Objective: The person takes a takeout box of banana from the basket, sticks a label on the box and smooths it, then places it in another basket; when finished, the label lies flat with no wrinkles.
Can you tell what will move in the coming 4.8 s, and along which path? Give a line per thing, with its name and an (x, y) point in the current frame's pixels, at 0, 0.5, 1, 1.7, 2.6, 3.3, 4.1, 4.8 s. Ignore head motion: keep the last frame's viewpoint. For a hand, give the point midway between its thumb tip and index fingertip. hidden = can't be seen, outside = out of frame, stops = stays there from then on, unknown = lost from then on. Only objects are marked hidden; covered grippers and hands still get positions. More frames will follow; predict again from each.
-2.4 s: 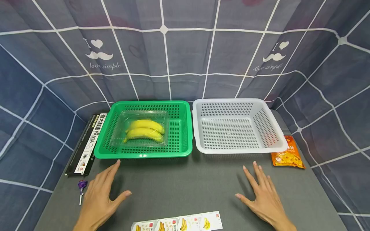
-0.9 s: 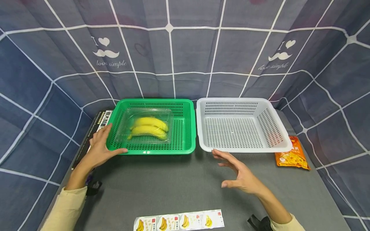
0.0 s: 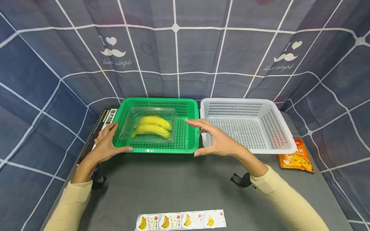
clear plastic box of bananas: (150, 125) (150, 125) (150, 125) (150, 125) (148, 126) (151, 123) (161, 117) (172, 124)
right hand: (188, 138) (169, 123) (164, 119) (162, 122) (163, 121) (167, 119) (183, 112) (198, 119)

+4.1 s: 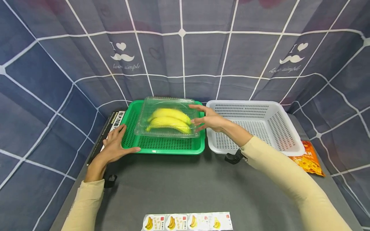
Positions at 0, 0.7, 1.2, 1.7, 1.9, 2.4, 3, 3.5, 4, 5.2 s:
clear plastic box of bananas: (168, 118) (179, 125) (186, 136) (198, 151) (200, 152) (204, 173) (201, 184) (200, 178) stops
left hand: (129, 137) (129, 136) (129, 136) (129, 135) (130, 135) (129, 135) (129, 135) (129, 135) (129, 135) (140, 160)
right hand: (189, 114) (203, 121) (214, 132) (227, 147) (231, 150) (234, 169) (226, 183) (224, 177) stops

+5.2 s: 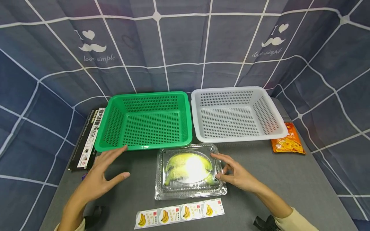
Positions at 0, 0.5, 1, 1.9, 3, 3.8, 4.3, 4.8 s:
white strip of banana labels: (180, 213) (180, 213) (180, 213) (180, 213) (172, 203) (154, 201) (161, 187) (174, 163)
banana label sticker: (191, 211) (191, 211) (191, 211) (191, 211) (182, 205) (163, 201) hidden hidden
left hand: (125, 161) (138, 194) (146, 219) outside (143, 199) (131, 194) (145, 179) (160, 158)

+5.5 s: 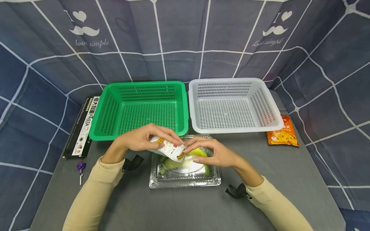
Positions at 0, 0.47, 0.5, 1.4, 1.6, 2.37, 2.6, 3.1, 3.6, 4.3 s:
white strip of banana labels: (178, 153) (192, 153) (192, 153) (196, 142) (196, 142) (202, 142) (208, 139) stops
banana label sticker: hidden (200, 164) (200, 164) (197, 151) (197, 151) (188, 153) (187, 159) (186, 158) stops
left hand: (170, 148) (169, 130) (168, 129) (184, 152) (185, 151) (172, 151) (171, 156) (177, 159) (179, 161) (178, 168)
right hand: (188, 158) (189, 153) (189, 153) (192, 138) (191, 138) (204, 133) (209, 130) stops

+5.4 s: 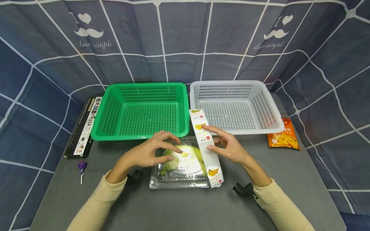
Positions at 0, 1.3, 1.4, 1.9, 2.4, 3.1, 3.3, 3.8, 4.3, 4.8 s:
white strip of banana labels: (206, 145) (201, 162) (200, 162) (191, 171) (175, 193) (169, 191) stops
left hand: (176, 158) (165, 162) (161, 163) (150, 176) (134, 191) (132, 191) (133, 182) (151, 164) (156, 164) (158, 163)
right hand: (205, 139) (204, 158) (206, 158) (214, 163) (215, 159) (213, 165) (213, 165) (217, 162) (251, 133) (266, 119)

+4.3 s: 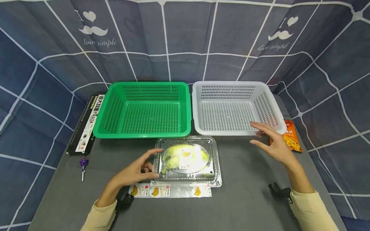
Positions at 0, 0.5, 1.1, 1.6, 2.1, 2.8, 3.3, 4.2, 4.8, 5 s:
clear plastic box of bananas: (186, 160) (186, 161) (188, 169) (190, 176) (190, 145) (214, 109) (228, 100) (228, 108) stops
banana label sticker: (186, 158) (186, 159) (187, 167) (189, 173) (190, 141) (214, 105) (229, 94) (231, 103) stops
left hand: (157, 163) (158, 162) (158, 166) (156, 166) (157, 137) (187, 103) (207, 93) (215, 102) (217, 111) (215, 112)
right hand: (253, 134) (268, 120) stops

